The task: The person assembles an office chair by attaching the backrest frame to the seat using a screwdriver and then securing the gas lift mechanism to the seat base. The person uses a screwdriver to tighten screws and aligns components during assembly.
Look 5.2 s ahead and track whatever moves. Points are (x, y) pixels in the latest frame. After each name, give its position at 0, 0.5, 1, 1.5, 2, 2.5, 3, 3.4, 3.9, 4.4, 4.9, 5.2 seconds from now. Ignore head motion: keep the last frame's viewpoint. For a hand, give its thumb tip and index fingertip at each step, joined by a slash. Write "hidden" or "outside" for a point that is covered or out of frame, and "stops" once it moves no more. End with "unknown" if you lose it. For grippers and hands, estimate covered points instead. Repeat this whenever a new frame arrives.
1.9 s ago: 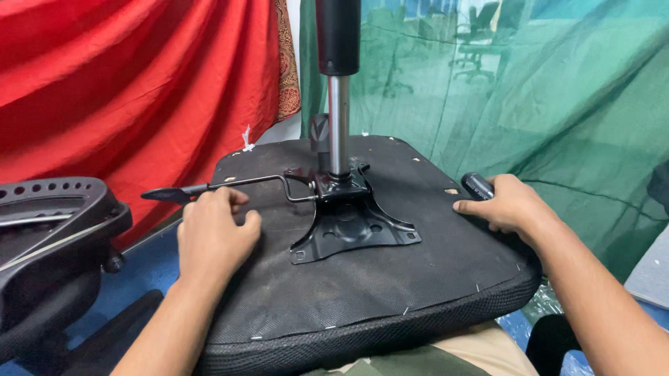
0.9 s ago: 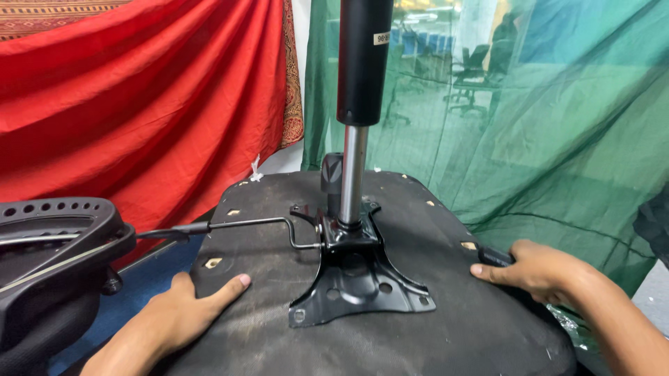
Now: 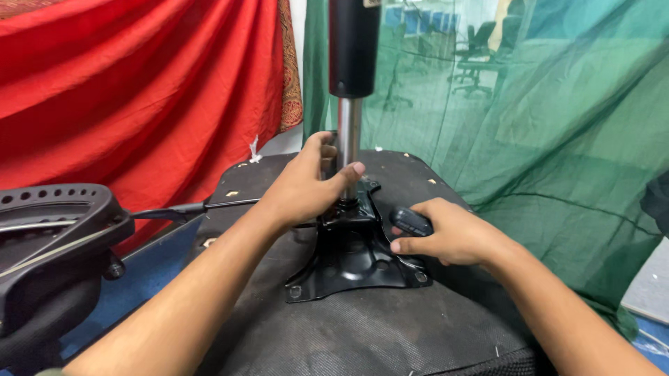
gas lift mechanism with mounting plate: (348, 204) (347, 198) (346, 197) (345, 201) (340, 204) (341, 205) (335, 205) (338, 206) (336, 206) (328, 192) (323, 202) (308, 199)
black-handled screwdriver: (415, 223) (402, 226) (399, 222) (416, 223) (408, 222) (407, 223) (401, 224) (400, 225) (393, 227) (317, 222) (249, 265) (240, 274)
left hand: (362, 165)/(332, 134) (359, 160)/(346, 148) (355, 159)/(338, 134) (287, 264)/(285, 252) (289, 273)/(285, 272) (290, 273)/(285, 276) (282, 273)/(279, 274) (284, 273)/(281, 274) (284, 275)/(278, 272) (279, 280)/(274, 278) (84, 276)/(80, 271) outside
right hand: (388, 248)/(404, 239) (392, 249)/(407, 245) (391, 242)/(402, 239) (404, 245)/(403, 241) (398, 248)/(399, 244) (396, 250)/(399, 245) (390, 251)/(390, 243) (390, 250)/(390, 245) (386, 249)/(383, 244) (305, 243)/(304, 215) (240, 287)/(236, 258) (237, 295)/(229, 270)

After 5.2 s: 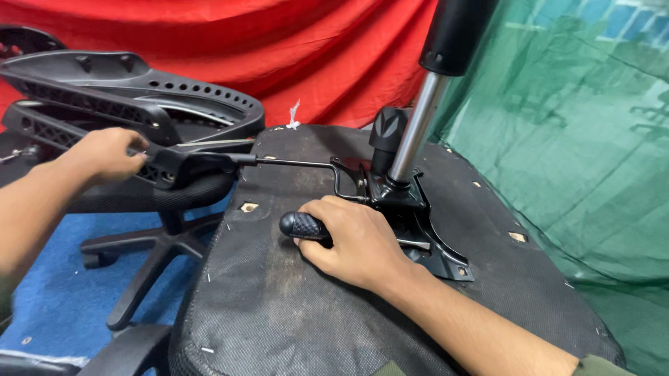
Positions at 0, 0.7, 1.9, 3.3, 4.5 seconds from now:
gas lift mechanism with mounting plate: (397, 186) (391, 175) (386, 173) (390, 175) (410, 156)
black-handled screwdriver: (311, 228) (314, 219) (312, 218) (314, 218) (398, 184)
left hand: (144, 159)/(143, 147) (154, 143)/(137, 140) (146, 151)/(134, 143) (138, 136)/(122, 134) (311, 194)/(318, 188)
right hand: (303, 244)/(304, 221) (308, 233)/(307, 213) (307, 231)/(307, 213) (308, 235)/(307, 215) (372, 187)/(387, 172)

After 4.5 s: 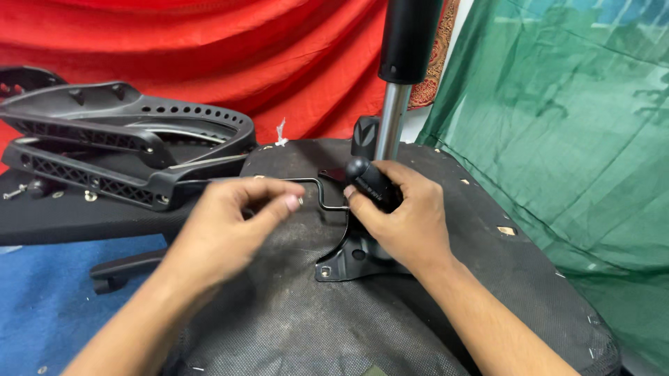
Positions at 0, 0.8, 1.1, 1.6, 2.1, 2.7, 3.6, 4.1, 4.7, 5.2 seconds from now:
gas lift mechanism with mounting plate: (386, 157) (384, 185) (384, 186) (382, 188) (382, 188) (383, 187) (378, 191) stops
black-handled screwdriver: (376, 186) (395, 184) (393, 181) (394, 182) (394, 183) (393, 182) (389, 177) stops
small silver screw: (300, 201) (323, 252) (325, 255) (329, 260) (330, 263) hidden hidden hidden hidden hidden
left hand: (290, 204)/(298, 197) (327, 260)/(328, 246) (333, 265)/(326, 257) (335, 273)/(327, 262) (327, 267)/(330, 252) (332, 272)/(332, 258) (330, 274)/(334, 260) (331, 274)/(333, 262) (337, 277)/(335, 251) (332, 274)/(334, 234)
right hand: (350, 191)/(366, 175) (370, 185)/(384, 166) (369, 186)/(383, 170) (369, 186)/(381, 171) (370, 187)/(380, 171) (373, 186)/(384, 172) (370, 186)/(384, 165) stops

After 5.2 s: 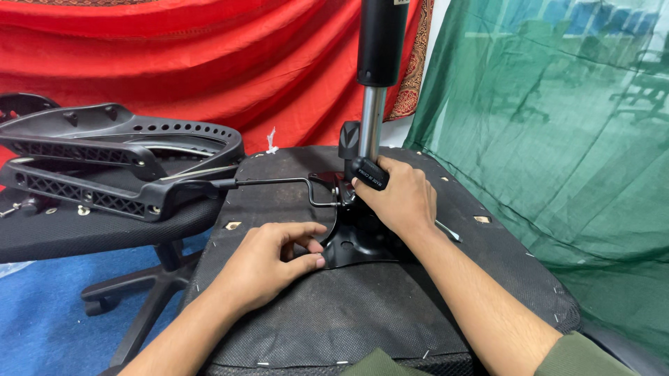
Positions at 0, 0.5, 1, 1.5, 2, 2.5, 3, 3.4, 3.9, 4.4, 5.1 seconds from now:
black-handled screwdriver: (372, 174) (372, 174) (373, 175) (372, 175) (375, 175) (375, 174) (398, 169) (405, 172) (421, 148) (382, 166) (376, 173)
small silver screw: hidden hidden hidden hidden hidden hidden (342, 243) (321, 189) (307, 171) hidden hidden
left hand: (320, 263)/(322, 228) (318, 261)/(328, 232) (312, 259)/(320, 223) (321, 262)/(323, 237) (323, 260)/(327, 242) (323, 230)/(295, 252) (334, 241)/(329, 235) (315, 181)/(311, 176) (306, 162)/(300, 149) (289, 155)/(291, 151) (289, 152)/(288, 147)
right hand: (355, 182)/(366, 166) (355, 182)/(365, 165) (355, 182)/(366, 166) (355, 184)/(365, 166) (356, 184)/(367, 165) (356, 184)/(368, 167) (378, 178)/(390, 161) (393, 182)/(401, 166) (404, 160)/(412, 154) (359, 182)/(365, 159) (356, 184)/(366, 165)

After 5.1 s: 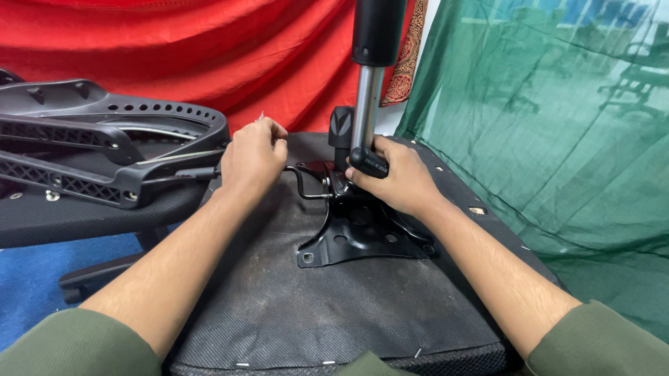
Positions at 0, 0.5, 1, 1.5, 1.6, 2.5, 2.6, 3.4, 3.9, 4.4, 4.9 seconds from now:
left hand: (280, 139)/(278, 135) (280, 135)/(277, 132) (282, 140)/(280, 136) (281, 143)/(282, 137) (282, 142)/(282, 136) (297, 144)/(295, 136) (303, 147)/(302, 137) (301, 163)/(308, 153) (301, 161)/(308, 144) (298, 161)/(302, 144) (300, 164)/(311, 151)

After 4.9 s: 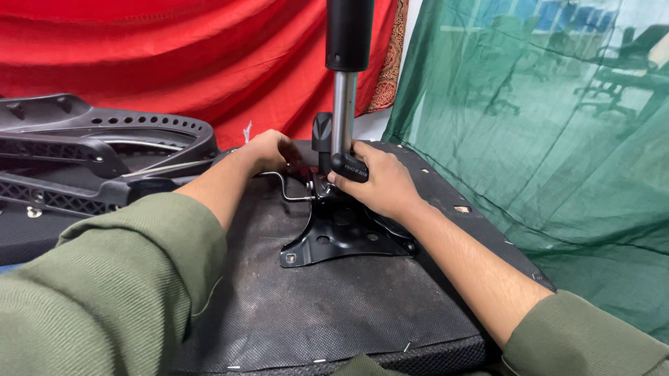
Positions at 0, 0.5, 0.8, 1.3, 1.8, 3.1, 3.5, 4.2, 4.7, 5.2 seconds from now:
left hand: (289, 170)/(300, 157) (289, 172)/(295, 161) (289, 168)/(287, 157) (286, 166)/(285, 155) (286, 166)/(287, 154) (285, 166)/(283, 149) (285, 165)/(284, 149) (287, 166)/(286, 155) (287, 166)/(290, 156) (284, 162)/(295, 147)

